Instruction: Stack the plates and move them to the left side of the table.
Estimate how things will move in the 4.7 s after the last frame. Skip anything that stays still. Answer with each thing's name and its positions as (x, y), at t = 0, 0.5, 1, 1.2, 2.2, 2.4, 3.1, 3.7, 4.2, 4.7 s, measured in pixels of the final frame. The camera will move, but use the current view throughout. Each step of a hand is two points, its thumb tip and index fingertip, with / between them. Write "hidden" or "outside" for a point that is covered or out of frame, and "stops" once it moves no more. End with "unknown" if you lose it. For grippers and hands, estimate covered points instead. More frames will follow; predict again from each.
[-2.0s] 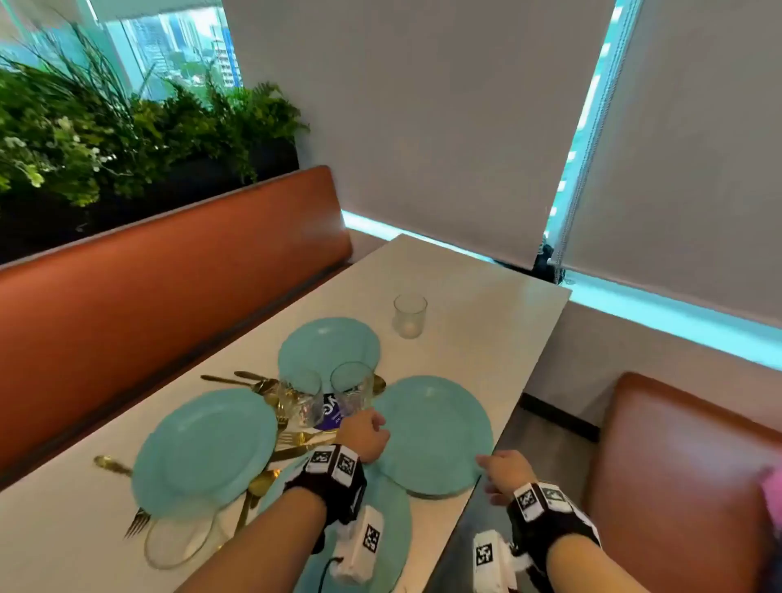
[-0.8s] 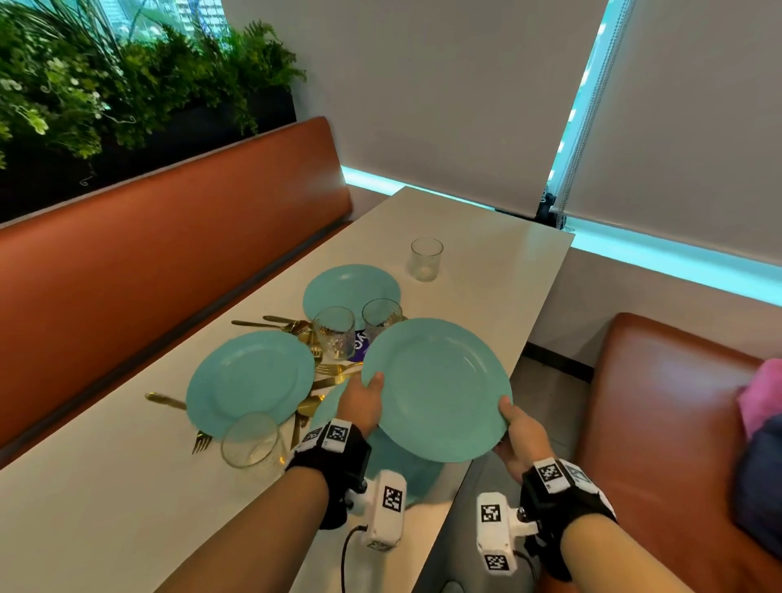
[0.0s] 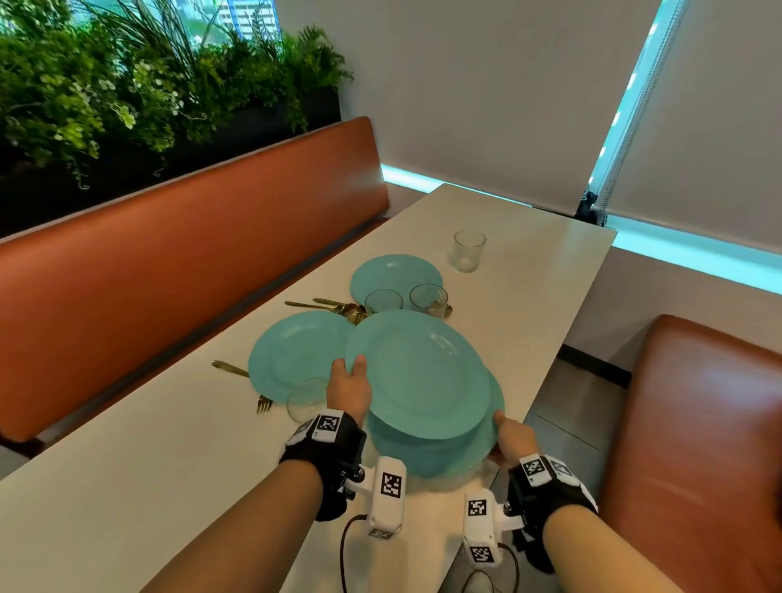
teal plate: (418, 373) (450, 386) (457, 322) (442, 291) (371, 249) (371, 252) (394, 254) (407, 291) (382, 282) (383, 287)
teal plate: (437, 428) (495, 398) (458, 332) (442, 309) hidden hidden hidden hidden hidden hidden
teal plate: (396, 282) (396, 282) (396, 282) (396, 282) (396, 282) (412, 270) (436, 229) (405, 289) (379, 283) (377, 286)
left hand: (357, 353)/(355, 357) (383, 357)/(382, 357) (390, 305)/(383, 299) (387, 285)/(373, 271) (335, 257)/(316, 249) (335, 258)/(314, 251) (351, 260)/(333, 256) (353, 293)/(338, 293) (262, 308)/(269, 320) (259, 377)/(257, 389)
right hand: (492, 413)/(479, 424) (555, 396)/(541, 401) (536, 307)/(520, 314) (511, 270)/(496, 280) (437, 274)/(440, 278) (435, 271)/(435, 276) (477, 231)/(467, 231) (475, 273)/(463, 279) (435, 255)/(425, 267) (430, 263)/(425, 275)

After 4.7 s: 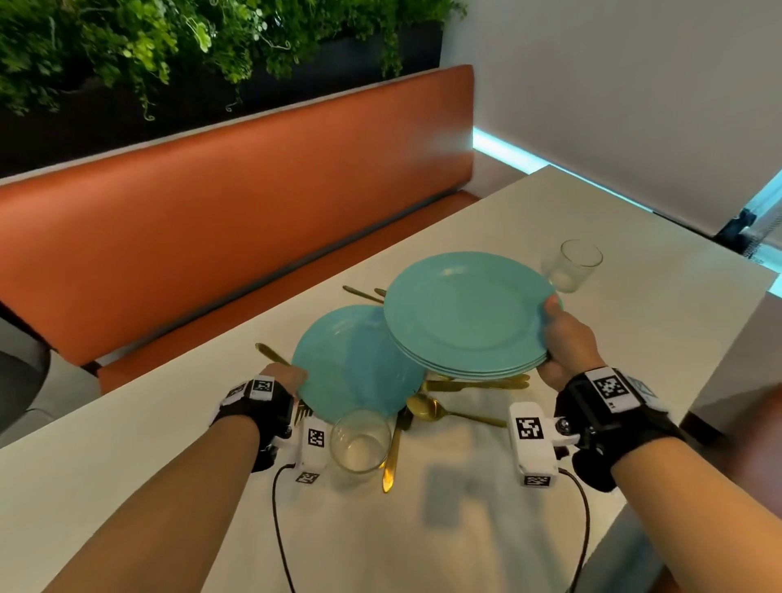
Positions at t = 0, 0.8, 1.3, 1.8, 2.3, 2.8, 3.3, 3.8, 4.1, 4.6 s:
teal plate: (469, 311) (468, 325) (462, 336) (505, 391) (461, 403) (288, 436) (176, 505) (129, 499) (95, 493) (86, 487)
teal plate: (469, 320) (451, 389) outside hidden hidden hidden hidden hidden hidden hidden
teal plate: (357, 363) (341, 347) (357, 333) (490, 396) hidden hidden hidden hidden hidden hidden
left hand: (303, 378)/(299, 388) (283, 340)/(281, 349) (289, 311)/(304, 313) (393, 372)/(408, 371) (368, 382)/(368, 393) (183, 424)/(181, 424) (76, 524)/(74, 526) (36, 519)/(33, 525) outside outside
right hand: (543, 297)/(527, 306) (549, 313)/(532, 321) (565, 335)/(540, 339) (608, 398)/(588, 392) (546, 412)/(536, 394) (357, 463)/(352, 438) (241, 528)/(230, 513) (194, 523)/(183, 500) (156, 525)/(145, 494) (138, 522)/(134, 489)

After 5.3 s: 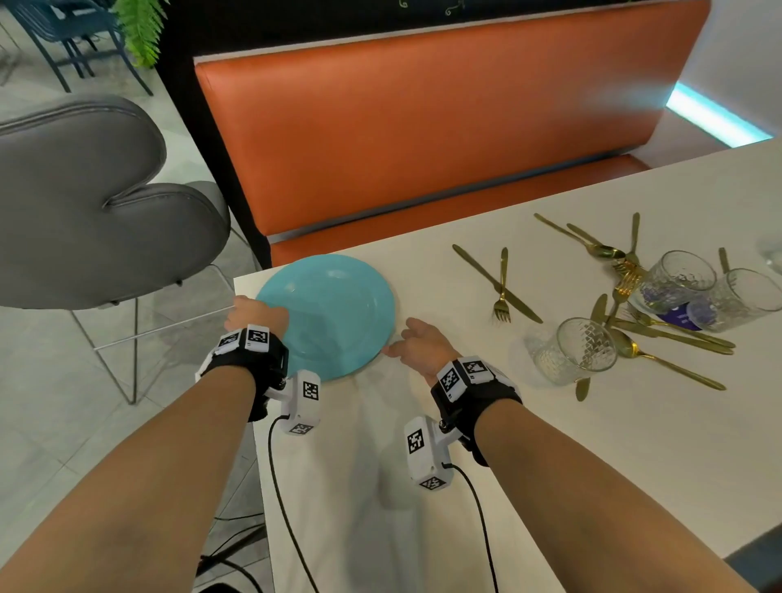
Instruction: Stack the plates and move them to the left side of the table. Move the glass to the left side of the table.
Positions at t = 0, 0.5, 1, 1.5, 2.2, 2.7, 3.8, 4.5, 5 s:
clear drinking glass: (577, 350) (577, 350) (567, 347) (559, 300) (558, 287) (484, 338) (321, 398) (308, 389) (306, 386)
clear drinking glass: (674, 284) (674, 284) (674, 284) (674, 284) (686, 274) (607, 329) (403, 404) (371, 404) (368, 405)
left hand: (271, 316)/(248, 309) (525, 357)/(489, 306) (596, 380)/(552, 324) (592, 327)/(547, 285) (600, 311)/(551, 272) (522, 371)/(478, 329) (350, 437)/(301, 395) (334, 433)/(284, 397) (332, 431)/(282, 400)
right hand: (380, 351)/(401, 326) (600, 348)/(602, 350) (720, 347)/(721, 348) (656, 308)/(685, 298) (653, 283)/(694, 274) (574, 347)/(607, 320) (384, 431)/(414, 377) (381, 435)/(389, 375) (380, 436)/(386, 379)

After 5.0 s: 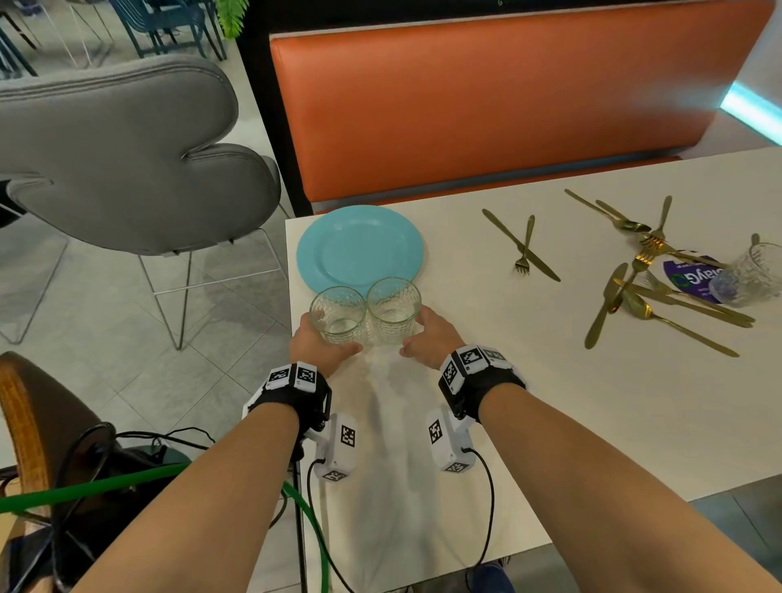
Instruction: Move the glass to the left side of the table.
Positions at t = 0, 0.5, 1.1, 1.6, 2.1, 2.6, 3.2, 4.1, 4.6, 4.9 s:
clear drinking glass: (750, 275) (750, 275) (750, 275) (750, 275) (749, 278) (745, 282) (758, 281) (442, 354) (379, 369) (378, 357)
clear drinking glass: outside outside outside outside outside outside outside (535, 352) (456, 360) (446, 353)
left hand: (359, 342)/(319, 315) (360, 343)/(309, 310) (493, 279)/(454, 240) (729, 301)/(678, 259) outside/(732, 258) (780, 301)/(733, 267) outside/(754, 271) (475, 387)/(424, 352) (408, 395)/(358, 362) (407, 383)/(354, 358)
right hand: (400, 350)/(410, 308) (397, 350)/(408, 305) (517, 325)/(540, 300) outside outside outside outside (512, 381)/(542, 345) (438, 393)/(467, 347) (433, 386)/(462, 338)

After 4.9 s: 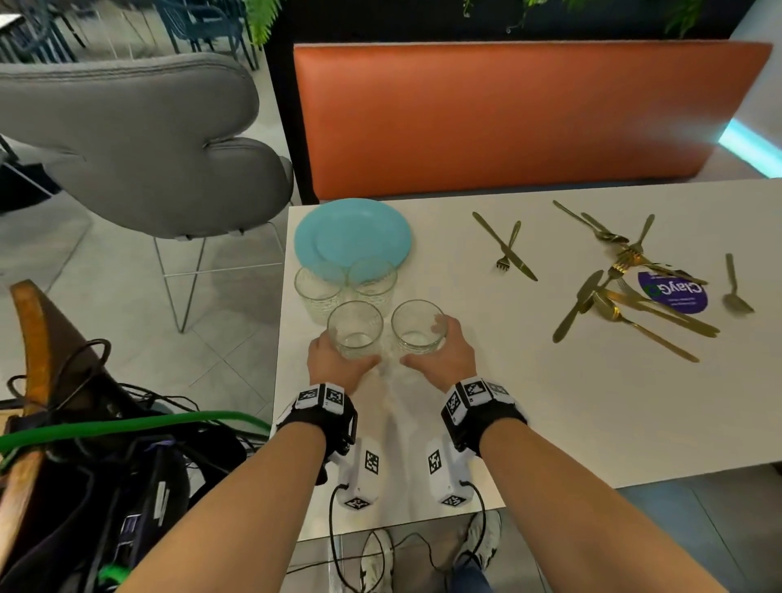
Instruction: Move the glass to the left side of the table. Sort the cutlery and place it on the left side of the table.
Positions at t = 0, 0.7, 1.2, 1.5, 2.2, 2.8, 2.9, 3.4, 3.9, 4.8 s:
clear drinking glass: (417, 328) (408, 318) (407, 316) (405, 317) stops
gold spoon: (640, 329) (640, 329) (640, 329) (640, 329) (640, 329) (640, 329) (633, 318) (650, 302) (599, 284) (570, 255)
gold fork: (666, 309) (666, 309) (666, 309) (666, 309) (666, 309) (666, 309) (666, 309) (666, 309) (666, 309) (657, 296)
left hand: (380, 353)/(335, 330) (375, 348)/(331, 330) (374, 349)/(327, 329) (378, 349)/(304, 320) (516, 335)/(517, 297) (598, 305)/(597, 301) (598, 299)/(596, 299) (618, 273)/(611, 279) (604, 281)/(607, 295) (576, 270)/(574, 269)
right hand: (403, 357)/(435, 318) (406, 348)/(427, 313) (407, 348)/(424, 312) (409, 354)/(432, 311) (517, 346)/(527, 324) (647, 328)/(644, 320) (644, 325)/(636, 322) (642, 313)/(645, 314) (593, 294)/(591, 290) (668, 300)/(660, 301)

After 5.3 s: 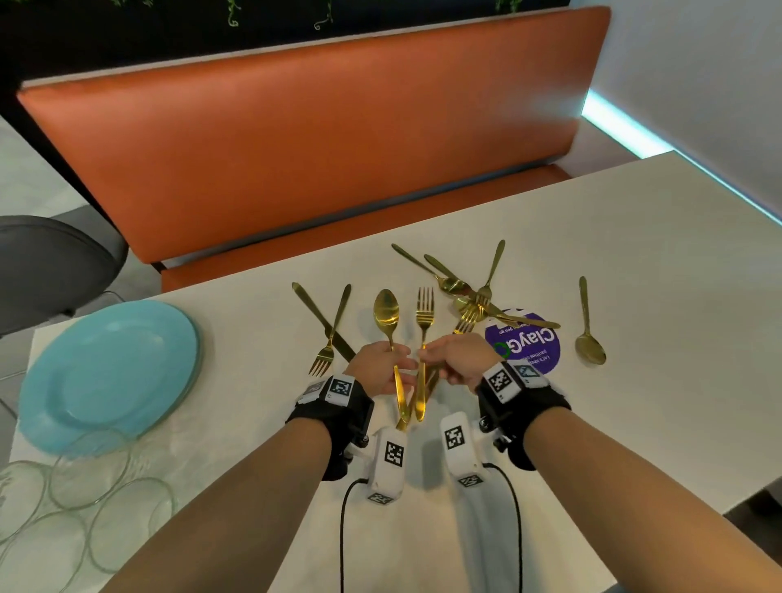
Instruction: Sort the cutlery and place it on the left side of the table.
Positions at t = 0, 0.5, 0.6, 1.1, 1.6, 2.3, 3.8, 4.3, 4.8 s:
gold spoon: (392, 346) (373, 349) (368, 346) (367, 346) (376, 348) (308, 337) (357, 344) (401, 348) (413, 316)
gold fork: (423, 348) (376, 354) (371, 351) (369, 350) (379, 352) (316, 340) (362, 346) (405, 350) (417, 317)
gold fork: (457, 335) (457, 335) (457, 335) (449, 351) (408, 341) (321, 339) (365, 345) (408, 348) (418, 317)
gold fork: (334, 331) (334, 331) (334, 331) (334, 331) (334, 331) (334, 331) (378, 344) (409, 349) (420, 316)
left hand: (408, 349)/(413, 353) (385, 349)/(390, 357) (378, 346)/(384, 354) (375, 345)/(383, 351) (389, 351)/(396, 357) (316, 322)/(327, 340) (371, 344)/(379, 348) (420, 345)/(421, 357) (423, 314)/(427, 318)
right hand: (416, 353)/(420, 363) (427, 355)/(422, 357) (447, 347)/(454, 350) (451, 350)/(460, 360) (403, 334)/(415, 351) (364, 319)/(365, 312) (375, 354)/(376, 353) (422, 360)/(421, 363) (584, 306)/(586, 285)

